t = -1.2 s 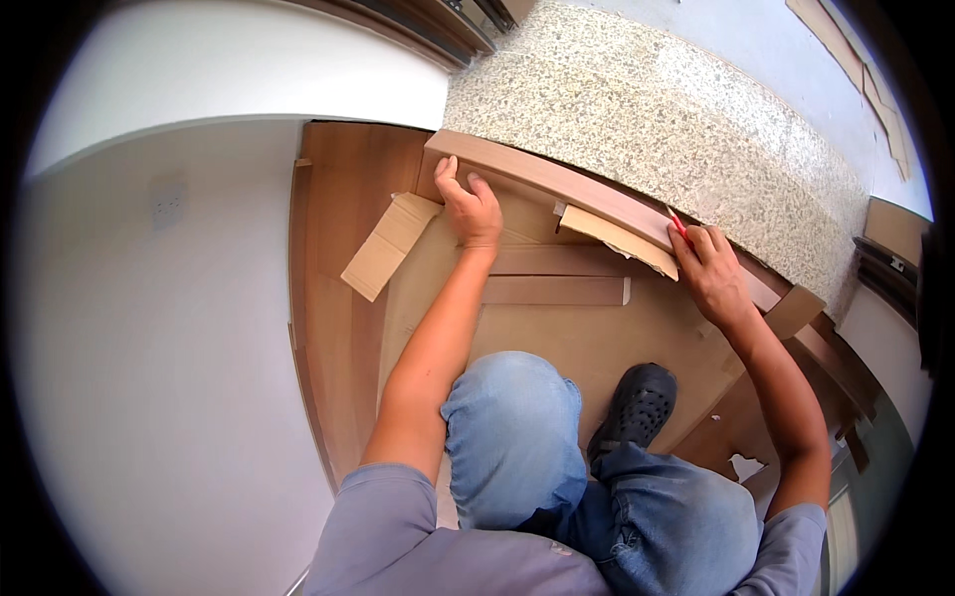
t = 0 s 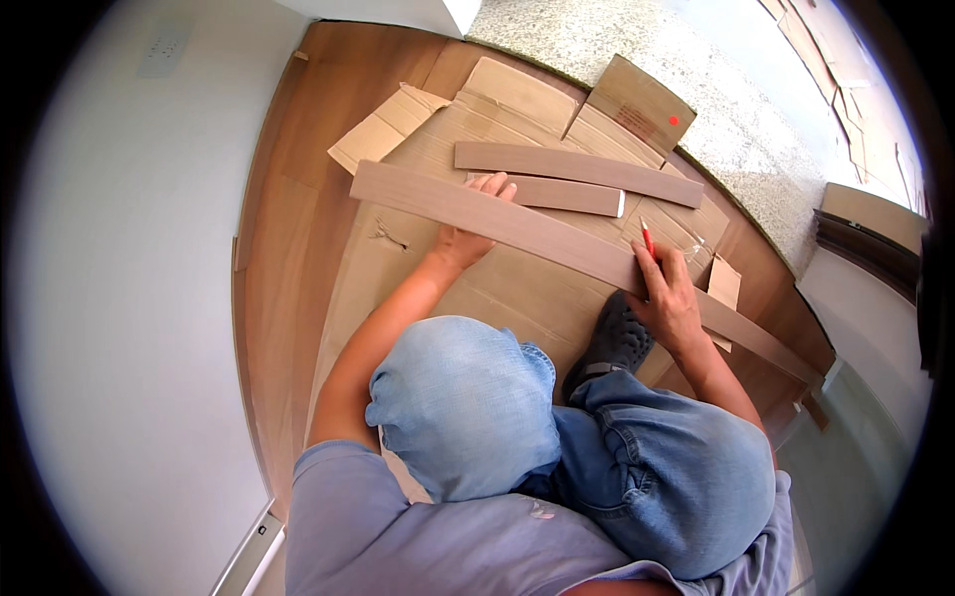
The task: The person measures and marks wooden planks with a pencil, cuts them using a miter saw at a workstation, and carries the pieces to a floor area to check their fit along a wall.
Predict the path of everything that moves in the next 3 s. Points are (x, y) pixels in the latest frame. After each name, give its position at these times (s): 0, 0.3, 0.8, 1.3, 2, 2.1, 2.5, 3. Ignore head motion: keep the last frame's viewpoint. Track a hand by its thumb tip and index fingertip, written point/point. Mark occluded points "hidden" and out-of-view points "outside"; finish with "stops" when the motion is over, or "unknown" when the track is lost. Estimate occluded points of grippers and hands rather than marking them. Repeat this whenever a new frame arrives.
long wooden plank: (597, 259) (596, 264) (598, 269) (648, 238) hidden hidden hidden hidden
medium-length wooden plank: (582, 167) (587, 168) (583, 182) (412, 235) hidden hidden hidden hidden
red pencil: (648, 238) (639, 243) (623, 241) (684, 201) hidden hidden hidden hidden
left hand: (501, 209)/(509, 187) (516, 174)/(525, 146) (507, 173)/(514, 165) (320, 271)/(326, 253) (171, 524)/(183, 483) unknown
right hand: (636, 297)/(638, 243) (629, 296)/(630, 246) (616, 297)/(617, 246) (670, 272)/(677, 212) unknown

